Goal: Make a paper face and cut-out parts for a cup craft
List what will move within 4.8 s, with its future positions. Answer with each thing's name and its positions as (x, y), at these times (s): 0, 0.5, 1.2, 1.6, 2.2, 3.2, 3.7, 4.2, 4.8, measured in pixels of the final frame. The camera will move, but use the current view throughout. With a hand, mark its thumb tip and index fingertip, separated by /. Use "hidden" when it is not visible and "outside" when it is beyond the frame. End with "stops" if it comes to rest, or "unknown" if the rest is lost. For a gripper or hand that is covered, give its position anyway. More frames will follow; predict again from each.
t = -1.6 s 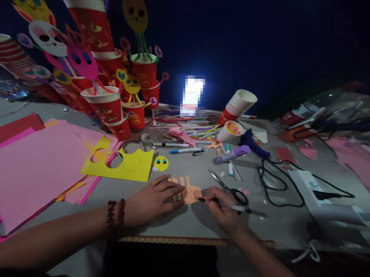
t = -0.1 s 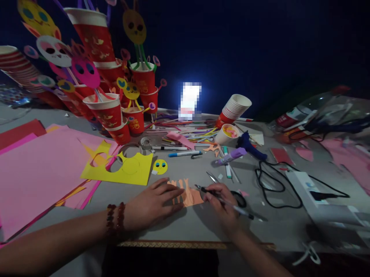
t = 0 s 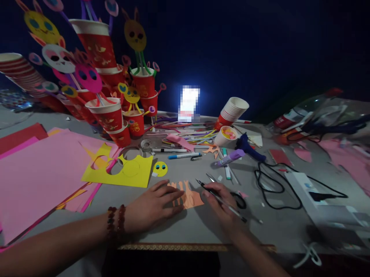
black pen: (221, 200) (209, 185) (206, 176) stops
white and blue marker: (184, 155) (184, 155) (181, 154) (197, 222) (209, 262) (209, 204) (206, 200) stops
orange paper piece with cut-outs: (187, 195) (185, 196) (181, 196) (182, 196) (182, 196) (182, 190) (180, 188) stops
left hand: (174, 215)/(184, 208) (173, 215)/(184, 207) (164, 200)/(172, 194) (174, 220)/(171, 216) (181, 275)/(168, 260) (175, 222)/(179, 209) stops
right hand: (207, 192)/(204, 188) (213, 177)/(201, 170) (183, 161)/(180, 157) (193, 228)/(191, 222) (190, 264)/(187, 264) (198, 200)/(195, 196) (193, 195)/(197, 202) stops

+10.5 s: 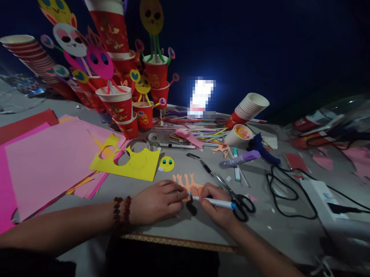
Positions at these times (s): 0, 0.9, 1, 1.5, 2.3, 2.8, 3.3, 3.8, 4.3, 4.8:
white and blue marker: (214, 202) (222, 200) stops

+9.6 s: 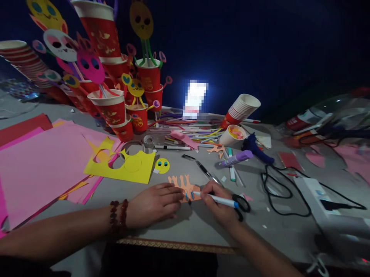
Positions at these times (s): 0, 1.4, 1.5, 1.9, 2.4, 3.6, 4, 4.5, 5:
white and blue marker: (216, 199) (216, 255) (215, 259) (201, 267) (206, 228) (206, 158) stops
orange paper piece with cut-outs: (185, 189) (191, 222) (191, 222) (191, 222) (191, 222) (188, 194) (190, 202) (189, 194) (189, 190)
black-handled scissors: (234, 198) (234, 198) (234, 198) (234, 198) (234, 198) (231, 201) (250, 211) (214, 184) (216, 185)
left hand: (178, 216)/(181, 207) outside/(183, 250) outside/(184, 253) (180, 276)/(173, 264) (193, 214)/(194, 212) (177, 195)/(179, 182) (174, 190)/(177, 189) (170, 186)/(174, 187) (167, 173)/(177, 168)
right hand: (203, 192)/(205, 199) (201, 268)/(194, 267) outside/(191, 271) outside (206, 232)/(186, 228) (240, 215)/(242, 213) (264, 231)/(253, 221) (203, 201)/(205, 189) (201, 193)/(211, 187)

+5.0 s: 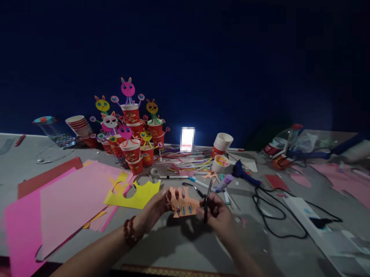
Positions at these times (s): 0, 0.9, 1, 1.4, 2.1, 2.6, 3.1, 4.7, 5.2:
orange paper piece with cut-outs: (184, 203) (178, 193) (178, 194) (178, 198) (178, 197) (178, 198) (178, 199) stops
black-handled scissors: (207, 203) (206, 221) (197, 225) (193, 223) (191, 222) (192, 222) (193, 224) hidden (196, 228)
left hand: (170, 192)/(177, 190) (176, 188)/(173, 197) (176, 189)/(173, 197) (178, 190)/(174, 199) (178, 191)/(174, 200) (178, 191)/(174, 200) (179, 192)/(174, 200) stops
right hand: (196, 209)/(203, 204) (201, 229)/(196, 229) (194, 231)/(193, 230) (188, 231)/(189, 232) (186, 227)/(189, 232) (189, 227)/(190, 235) (189, 229)/(192, 236) unknown

